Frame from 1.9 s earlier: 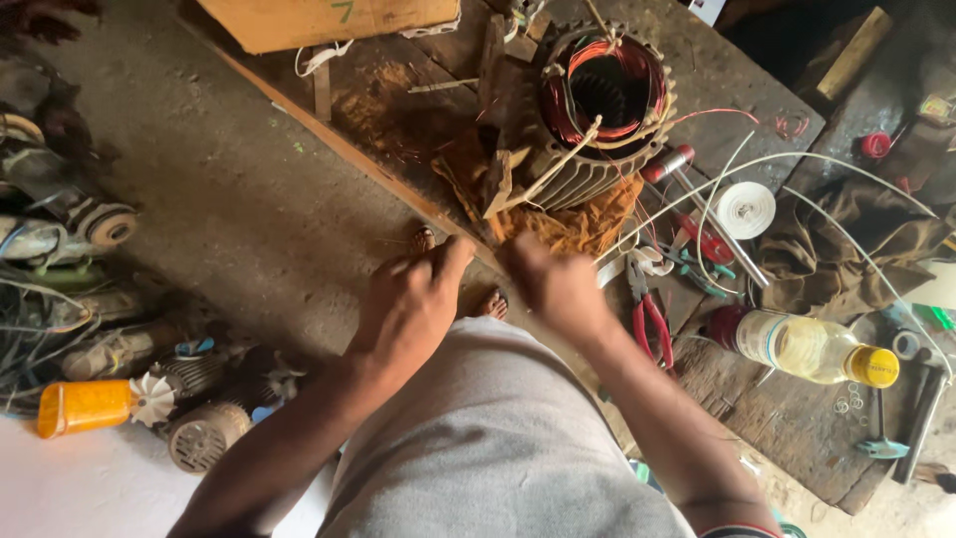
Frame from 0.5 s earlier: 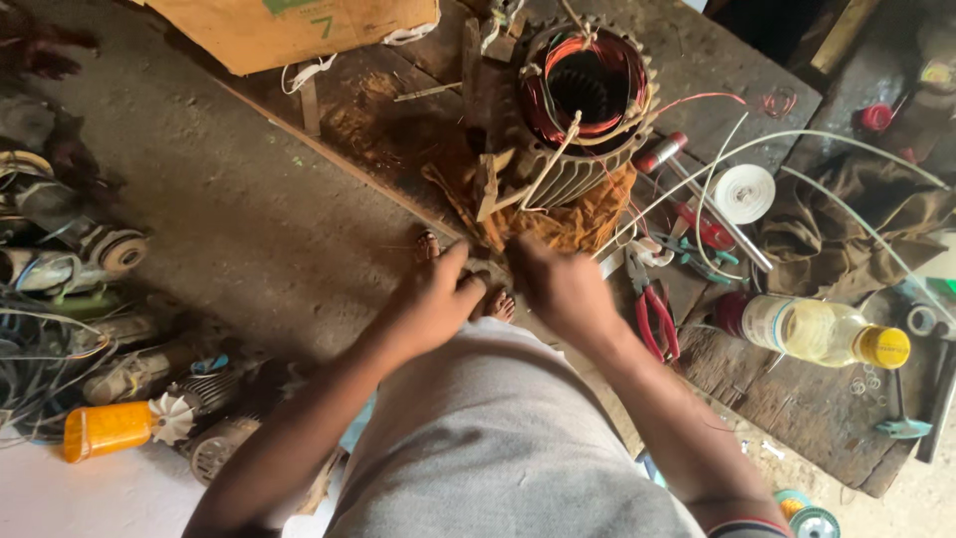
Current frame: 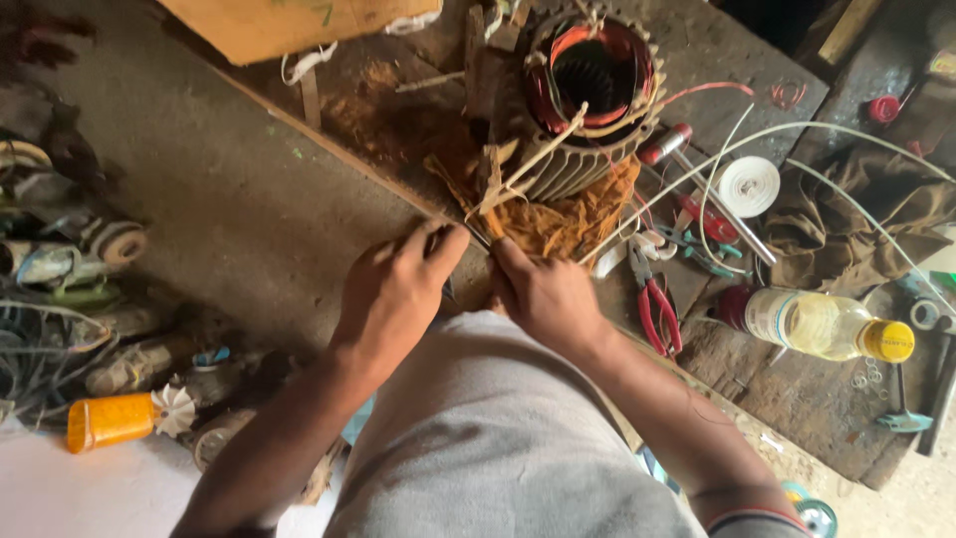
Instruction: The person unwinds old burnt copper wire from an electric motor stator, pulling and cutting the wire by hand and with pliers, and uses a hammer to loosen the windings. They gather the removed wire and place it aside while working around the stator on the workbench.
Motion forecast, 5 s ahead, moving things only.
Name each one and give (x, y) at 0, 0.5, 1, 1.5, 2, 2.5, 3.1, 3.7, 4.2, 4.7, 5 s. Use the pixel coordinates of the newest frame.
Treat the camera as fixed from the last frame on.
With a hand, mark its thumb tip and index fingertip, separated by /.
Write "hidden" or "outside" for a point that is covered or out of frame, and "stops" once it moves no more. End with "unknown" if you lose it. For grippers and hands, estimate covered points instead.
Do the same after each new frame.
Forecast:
flat metal scraper blade: (481, 239) (518, 269) (484, 252) (483, 252) (482, 252) (605, 215) (490, 238) (551, 247) (588, 253) (615, 250) (633, 248)
left hand: (441, 244)/(457, 228) (485, 248)/(486, 239) (437, 268)/(460, 233) (453, 245)/(466, 228) (449, 260)/(463, 240) (528, 190)/(516, 176) (459, 248)/(469, 249) (466, 275)/(458, 273) (354, 164)/(348, 141) (493, 89)/(515, 12) (500, 92)/(487, 51)
right hand: (507, 243)/(516, 234) (538, 280)/(550, 275) (495, 256)/(507, 243) (528, 239)/(541, 234) (493, 262)/(503, 251) (593, 233)/(597, 234) (517, 246)/(522, 238) (505, 243)/(519, 238) (583, 272)/(588, 264) (556, 268)/(607, 224) (456, 222)/(592, 197)

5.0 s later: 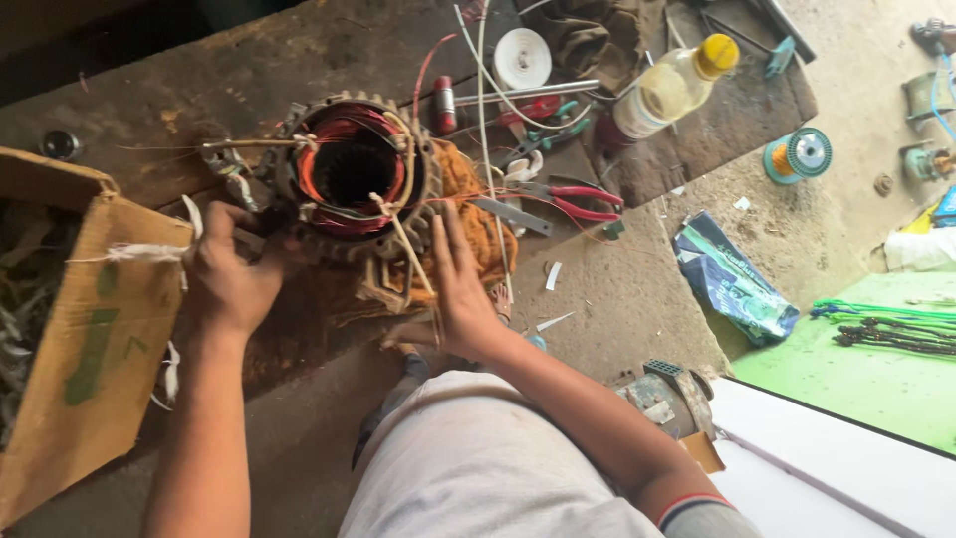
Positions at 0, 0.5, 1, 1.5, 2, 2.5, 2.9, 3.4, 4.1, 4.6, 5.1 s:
motor stator with copper windings: (353, 182) (357, 211) (352, 227) (342, 225) stops
left hand: (296, 235)/(250, 225) (406, 308)/(364, 317) (398, 329)/(356, 326) (398, 164)/(391, 154) (389, 144)/(377, 146) (390, 170)/(380, 147) (392, 183)/(380, 151) (378, 163)/(368, 138) (399, 217)/(383, 187) (307, 356)/(281, 332) (379, 289)/(363, 258)
right hand: (390, 343)/(440, 219) (475, 253)/(423, 177) (481, 226)/(437, 132) (467, 149)/(454, 139) (414, 215)/(404, 189) (414, 223)/(403, 174) (406, 226)/(407, 175) (416, 218)/(396, 158) (531, 130)/(469, 150) (485, 228)/(477, 202) (470, 250)/(459, 238)

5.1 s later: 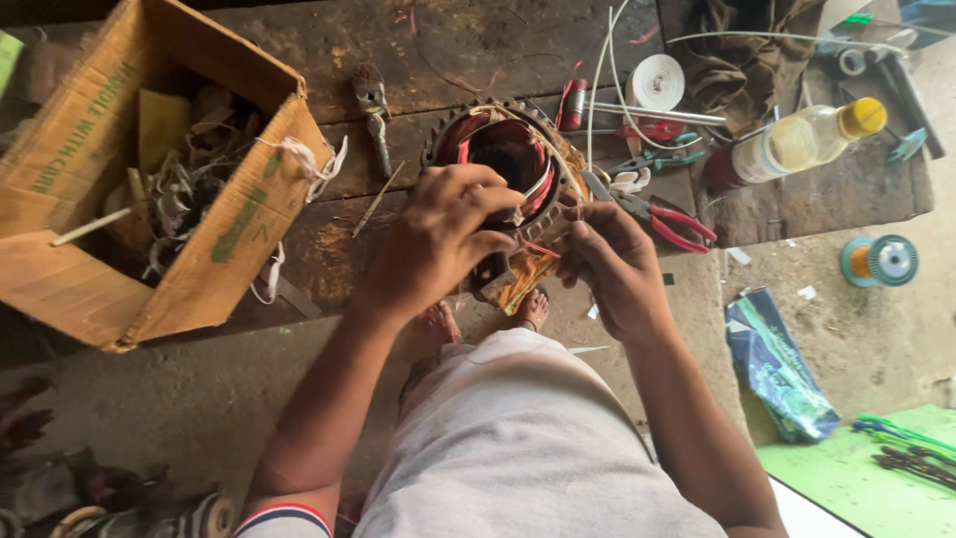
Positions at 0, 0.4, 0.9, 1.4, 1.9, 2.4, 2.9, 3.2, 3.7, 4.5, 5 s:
left hand: (509, 235)/(508, 202) (450, 218)/(449, 196) (453, 218)/(445, 212) (430, 273)/(429, 267) (546, 227)/(545, 217) (563, 217)/(567, 195) (567, 215)/(567, 197) (573, 211)/(570, 197) stops
right hand: (586, 229)/(577, 216) (581, 238)/(573, 227) (576, 241)/(568, 228) (576, 245)/(568, 231) (567, 249)/(556, 241) (551, 245)/(542, 239) (574, 235)/(576, 209) (590, 221)/(574, 228) (577, 233)/(584, 206) (595, 245)/(588, 254) (601, 240)/(584, 242)

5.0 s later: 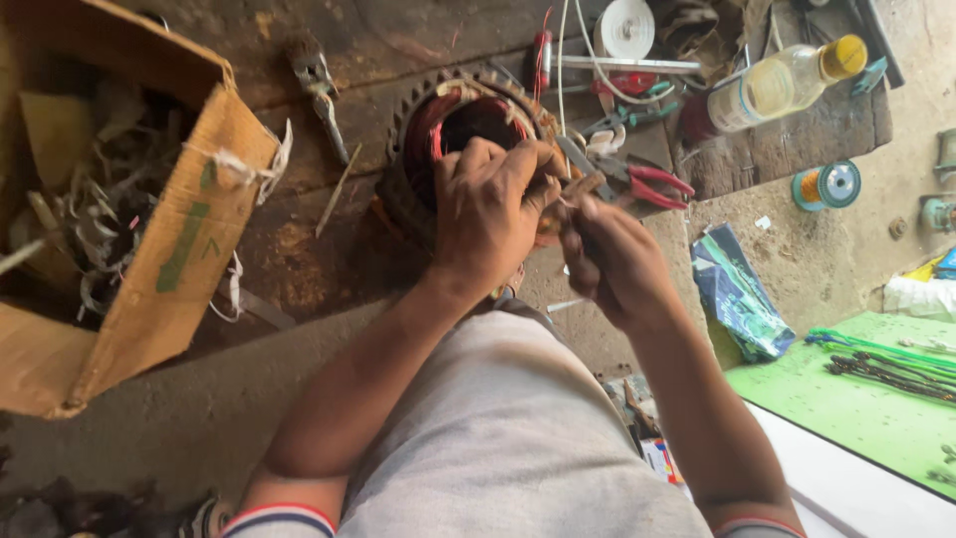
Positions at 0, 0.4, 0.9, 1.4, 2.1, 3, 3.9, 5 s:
green-handled long-nose pliers: (636, 112) (636, 112) (636, 112) (636, 112) (669, 90) (720, 110) (582, 212) (551, 206)
left hand: (561, 189)/(556, 166) (561, 191)/(557, 168) (559, 193)/(556, 162) (553, 187)/(548, 172) (575, 234)/(557, 207) (556, 234)/(540, 231) (561, 235)/(547, 228) (484, 251)/(476, 250)
right hand: (588, 214)/(569, 217) (565, 215)/(571, 190) (567, 228)/(578, 189) (609, 230)/(608, 220) (640, 125)/(637, 98) (702, 154)/(701, 128) (590, 227)/(598, 204) (556, 239)/(531, 223)

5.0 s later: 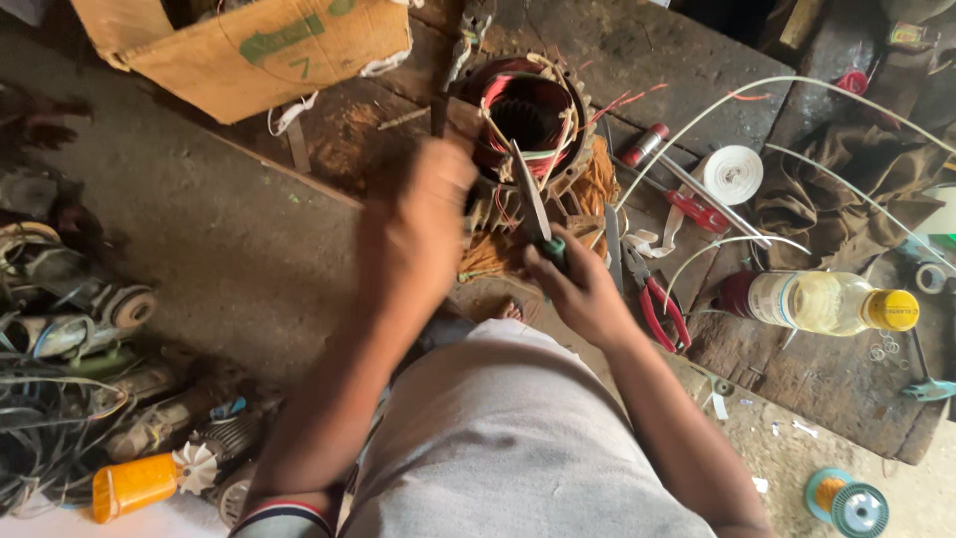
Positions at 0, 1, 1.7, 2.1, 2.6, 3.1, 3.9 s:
green-handled long-nose pliers: (544, 224) (628, 260) (347, 223) (404, 223) (437, 214) (440, 180) (465, 178)
red-handled pliers: (656, 302) (656, 302) (668, 311) (649, 310) (660, 336) (568, 360) (556, 332)
left hand: (456, 192)/(453, 191) (471, 337)/(472, 296) (331, 240)/(349, 267) (360, 245)/(369, 248) (404, 250)/(404, 241) (448, 237)/(422, 217) (472, 226)/(449, 206)
right hand: (534, 265)/(528, 242) (515, 331)/(516, 284) (650, 306)/(665, 295) (635, 308)/(665, 291) (649, 335)/(667, 336) (546, 384)/(560, 366) (532, 337)/(555, 340)

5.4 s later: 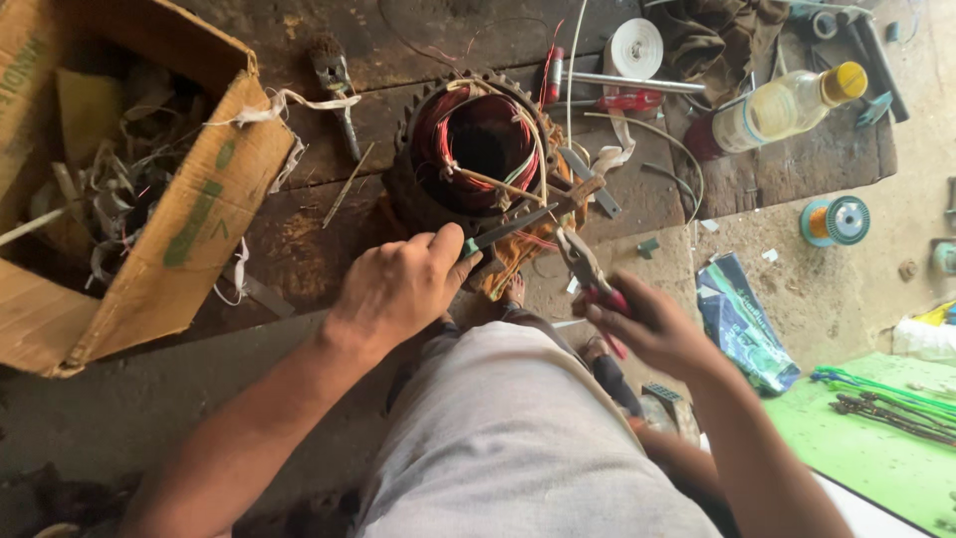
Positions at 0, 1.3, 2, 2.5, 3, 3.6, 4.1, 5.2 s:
green-handled long-nose pliers: (484, 241) (488, 239) (347, 304) (354, 205) (368, 202) stops
red-handled pliers: (597, 293) (596, 273) (653, 225) (631, 180) (701, 169) (701, 169) (701, 169) hidden
left hand: (474, 255)/(444, 251) (475, 257)/(449, 253) (368, 321)/(344, 322) (374, 250)/(352, 236) (553, 197)/(517, 168) (522, 192)/(508, 183) (516, 188)/(506, 189) (513, 188)/(514, 170)
right hand: (591, 311)/(589, 298) (583, 294)/(608, 287) (644, 251)/(659, 239) (628, 175)/(630, 163) (547, 180)/(527, 152) (531, 171)/(519, 162) (525, 179)/(521, 165) (553, 165)/(541, 160)

